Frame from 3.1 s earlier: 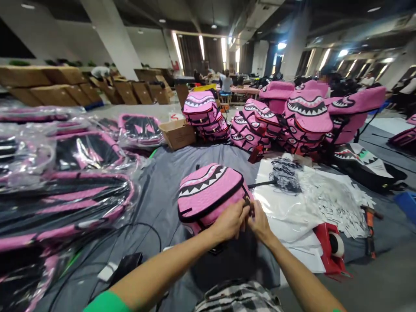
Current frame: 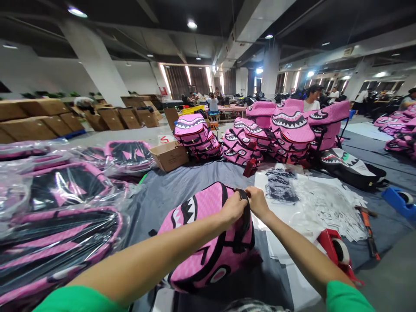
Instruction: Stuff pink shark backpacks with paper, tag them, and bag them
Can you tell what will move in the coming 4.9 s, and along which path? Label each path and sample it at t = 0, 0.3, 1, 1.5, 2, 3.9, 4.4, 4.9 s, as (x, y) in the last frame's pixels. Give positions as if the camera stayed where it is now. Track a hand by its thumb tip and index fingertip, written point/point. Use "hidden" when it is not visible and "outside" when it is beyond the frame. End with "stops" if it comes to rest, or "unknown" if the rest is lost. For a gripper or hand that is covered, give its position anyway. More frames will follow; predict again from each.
pink shark backpack: (207, 238) (203, 244) (217, 240) (220, 244) (227, 225) hidden hidden (208, 197)
white tissue paper sheet: hidden hidden hidden hidden hidden (304, 283) (306, 283) (304, 267)
left hand: (244, 201)/(247, 203) (243, 206)/(240, 212) (265, 217)/(259, 226) (265, 219)/(257, 229) (255, 184)/(245, 187) unknown
right hand: (247, 195)/(245, 199) (244, 200)/(246, 204) (264, 213)/(267, 213) (269, 222)/(280, 234) (255, 225)/(262, 236) (298, 280)/(297, 275) (297, 272)/(297, 281) (291, 253)/(296, 266)

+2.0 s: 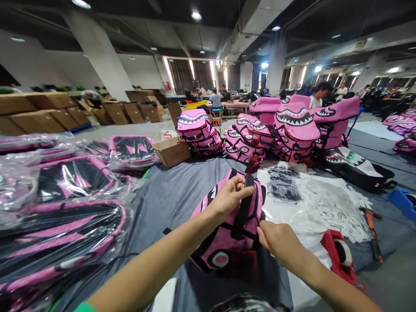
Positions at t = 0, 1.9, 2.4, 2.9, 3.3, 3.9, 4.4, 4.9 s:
pink shark backpack: (228, 224) hidden hidden (209, 194) stops
white tissue paper sheet: hidden (304, 282) (306, 282) (304, 267) (267, 252) (237, 248) (209, 195) (205, 168)
right hand: (256, 224)/(263, 236) (297, 279)/(297, 274) (297, 271)/(297, 279) (292, 253)/(296, 265) (283, 242)/(279, 248) (249, 245)/(252, 247) (227, 168)/(233, 175) (213, 146)/(219, 152)

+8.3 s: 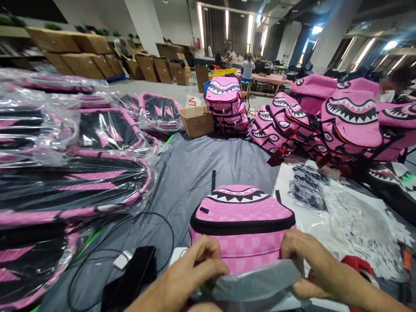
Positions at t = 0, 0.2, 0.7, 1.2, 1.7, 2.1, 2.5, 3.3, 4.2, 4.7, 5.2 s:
pink shark backpack: (242, 238) (243, 236) (248, 239) (237, 248) (241, 262) (250, 242) (251, 245) (259, 258) (257, 261) (262, 265) (256, 244)
white tissue paper sheet: (254, 288) (251, 289) (268, 295) (246, 278) outside (270, 222) (279, 230) (272, 281) outside outside outside
left hand: (219, 295)/(227, 266) (217, 295)/(223, 290) (231, 309)/(231, 295) (223, 255)/(202, 244) outside (229, 211)/(229, 214) (253, 276)/(250, 246) (214, 271)/(230, 270) unknown
right hand: (287, 270)/(289, 267) (294, 272)/(294, 265) (304, 278)/(301, 274) (287, 271)/(288, 232) outside (291, 235)/(301, 228) (300, 239)/(308, 233) (319, 292)/(316, 299) outside/(318, 286) outside outside/(310, 290)

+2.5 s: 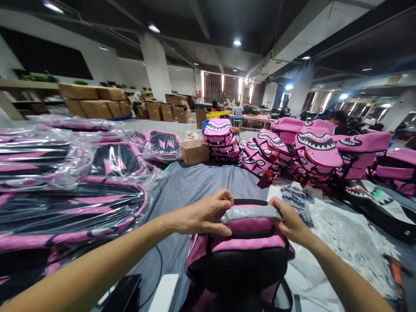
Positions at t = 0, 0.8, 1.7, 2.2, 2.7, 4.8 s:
pink shark backpack: (239, 256) (241, 262) (241, 260) (241, 259) (242, 244) (237, 259)
white tissue paper sheet: (250, 212) (244, 240) (249, 269) (247, 270) (245, 253) (238, 268)
left hand: (231, 236)/(230, 222) (206, 236)/(217, 234) unknown
right hand: (266, 221)/(271, 217) (276, 250)/(270, 248) (281, 260)/(271, 240) (263, 254)/(274, 254) (261, 248)/(268, 244) (275, 276)/(277, 286)

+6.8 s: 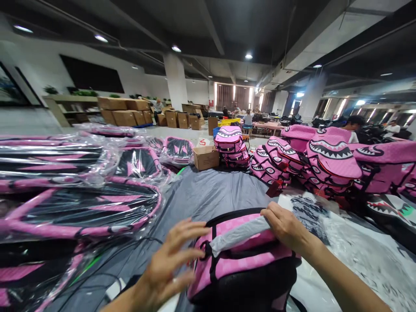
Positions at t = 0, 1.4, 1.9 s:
right hand: (266, 215)/(261, 221) outside outside

